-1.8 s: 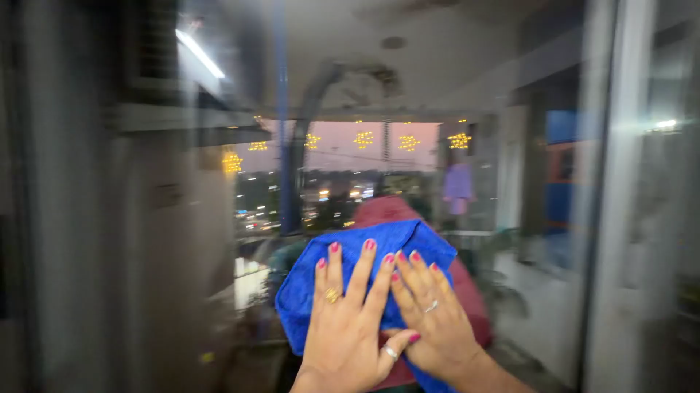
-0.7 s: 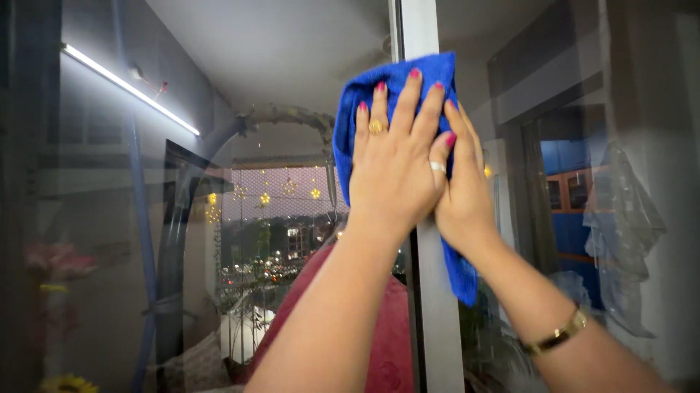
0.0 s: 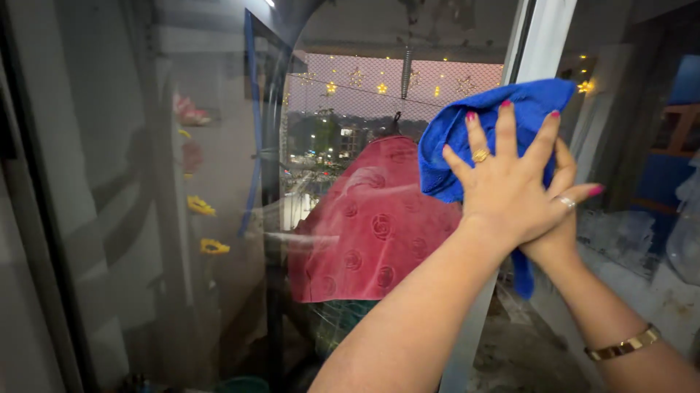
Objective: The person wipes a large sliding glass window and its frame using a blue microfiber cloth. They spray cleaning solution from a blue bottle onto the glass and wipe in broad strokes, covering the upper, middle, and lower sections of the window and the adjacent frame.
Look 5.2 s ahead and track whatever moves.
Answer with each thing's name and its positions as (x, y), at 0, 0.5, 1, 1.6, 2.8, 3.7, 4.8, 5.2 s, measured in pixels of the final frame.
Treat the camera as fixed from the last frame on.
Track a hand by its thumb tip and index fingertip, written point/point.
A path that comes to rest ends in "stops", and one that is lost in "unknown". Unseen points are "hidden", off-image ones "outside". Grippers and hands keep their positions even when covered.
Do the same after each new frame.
blue microfiber cloth: (492, 147) (479, 124) (473, 139) (486, 99) (478, 137) (490, 124) (505, 5) (495, 69)
left hand: (596, 194)/(552, 112) (519, 140)/(531, 68) (515, 166)/(519, 100) (527, 122)/(544, 52) (518, 160)/(531, 107) (534, 144)/(548, 83) (544, 29)/outside (539, 95)/(564, 23)
right hand: (494, 194)/(554, 142) (533, 147)/(546, 103) (521, 149)/(539, 100) (533, 163)/(544, 118) (528, 162)/(543, 119) (528, 164)/(545, 120) (520, 172)/(535, 137) (532, 175)/(545, 128)

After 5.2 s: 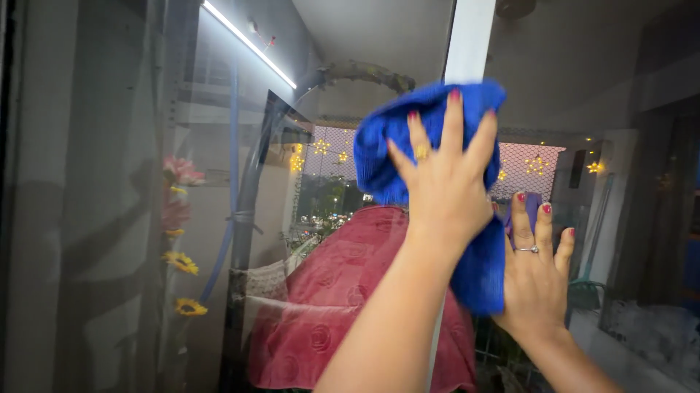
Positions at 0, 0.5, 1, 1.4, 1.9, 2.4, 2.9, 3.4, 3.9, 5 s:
blue microfiber cloth: (435, 153) (441, 220) (434, 173) (421, 177) (444, 76) (407, 305) (439, 233) outside outside outside
left hand: (481, 179)/(491, 117) (484, 261)/(498, 193) (471, 222)/(478, 123) (465, 217)/(471, 135) (482, 114)/(496, 36) (461, 337)/(465, 286) (471, 242)/(490, 193) outside outside outside
right hand: (490, 256)/(499, 209) (492, 252)/(506, 207) (484, 175)/(506, 120) (486, 167)/(493, 130) (504, 178)/(519, 127) (487, 180)/(501, 134) (510, 216)/(512, 197) (495, 203)/(504, 167) outside/(475, 369) outside/(477, 372)

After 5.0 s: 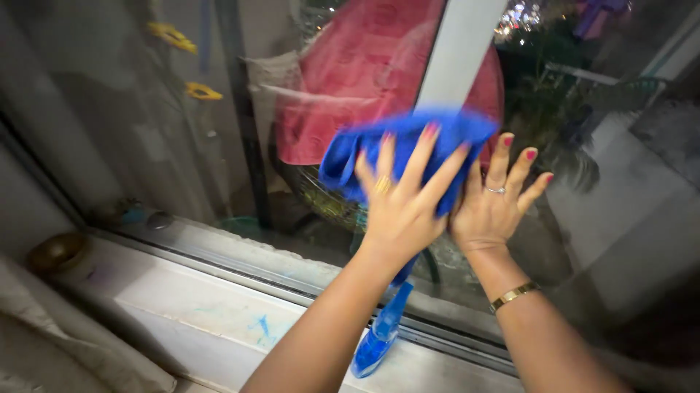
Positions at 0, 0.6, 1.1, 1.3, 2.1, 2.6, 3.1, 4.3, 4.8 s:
blue microfiber cloth: (405, 162) (394, 158) (442, 9) (423, 58) (391, 179) (385, 182) (386, 187) (379, 187) (360, 258)
blue spray bottle: (378, 338) (378, 338) (378, 338) (378, 338) (388, 356) (475, 365) (478, 368) (442, 378) (442, 378)
left hand: (446, 189)/(465, 148) (431, 188)/(441, 155) (493, 51)/outside (492, 85)/(513, 17) (421, 216)/(439, 173) (414, 220)/(434, 178) (412, 222)/(430, 182) (410, 213)/(423, 177) (384, 283)/(380, 255)
right hand: (460, 174)/(473, 143) (445, 183)/(466, 146) (453, 195)/(468, 156) (448, 185)/(473, 149) (415, 321)/(411, 286) (507, 337)/(489, 320) (520, 348)/(519, 323) (425, 182)/(434, 146) (415, 191)/(441, 146)

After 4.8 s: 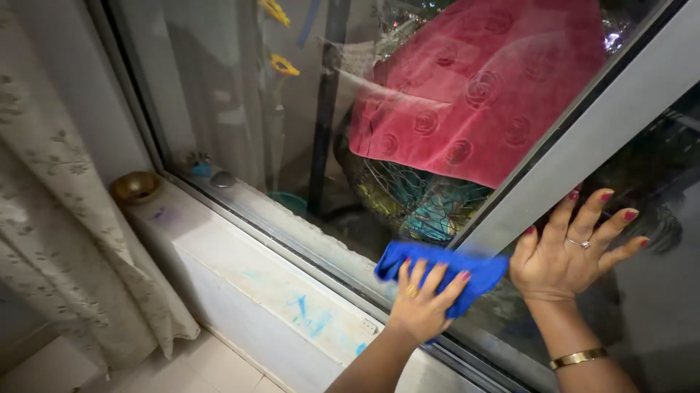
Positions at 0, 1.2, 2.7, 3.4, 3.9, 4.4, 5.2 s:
blue microfiber cloth: (440, 275) (446, 261) (422, 294) (444, 276) (405, 311) (437, 271) (417, 274)
left hand: (457, 307)/(466, 279) (475, 283)/(477, 255) (440, 314)/(440, 292) (476, 308)/(469, 273) (419, 333)/(422, 312) (473, 299)/(471, 275) (449, 303)/(437, 271)
right hand: (530, 225)/(575, 188) (503, 241)/(573, 196) (449, 265)/(435, 233) (469, 261)/(443, 237) (454, 266)/(428, 246) (447, 259)/(425, 235) (434, 247)/(419, 225)

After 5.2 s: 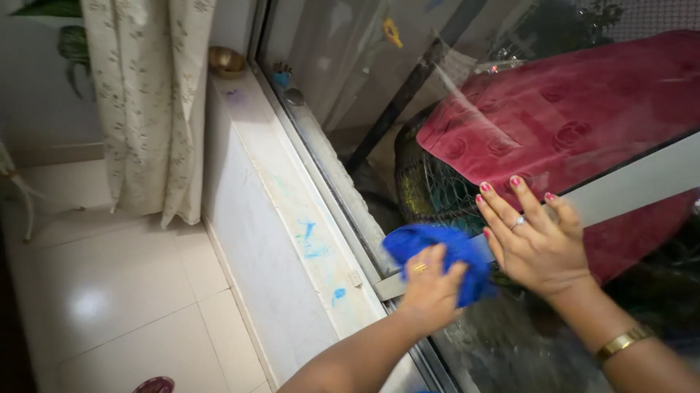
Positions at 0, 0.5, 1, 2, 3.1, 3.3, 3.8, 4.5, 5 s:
blue microfiber cloth: (440, 260) (422, 290) (431, 289) (433, 292) outside outside outside outside hidden
left hand: (458, 301)/(462, 266) (437, 323)/(443, 296) (442, 323)/(451, 294) (444, 320)/(448, 303) outside outside outside unknown
right hand: (491, 226)/(486, 198) (485, 268)/(485, 238) (483, 269)/(481, 238) (483, 267)/(481, 240) outside outside outside outside outside

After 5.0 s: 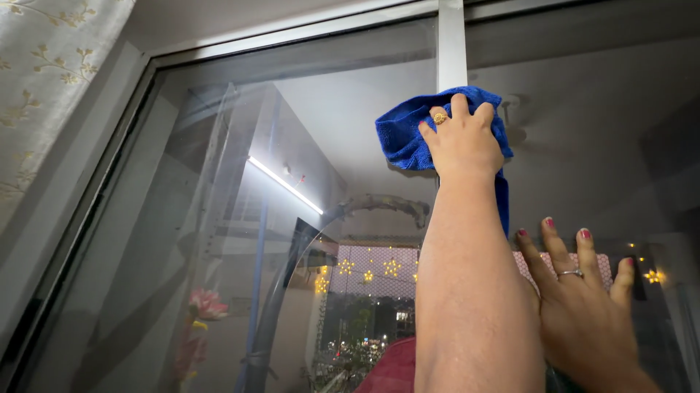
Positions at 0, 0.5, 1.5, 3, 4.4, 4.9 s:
blue microfiber cloth: (443, 133) (442, 151) (462, 117) (458, 171) (456, 124) (476, 233)
left hand: (485, 141)/(487, 118) (490, 160)/(489, 133) (511, 109)/(507, 91) (510, 184)/(506, 146) (506, 136)/(503, 105) (528, 251)/(524, 218)
right hand: (519, 285)/(524, 234) (503, 139)/(500, 101) (535, 150)/(535, 116) (527, 163)/(521, 124) (531, 173)/(530, 133) (530, 175)/(533, 133)

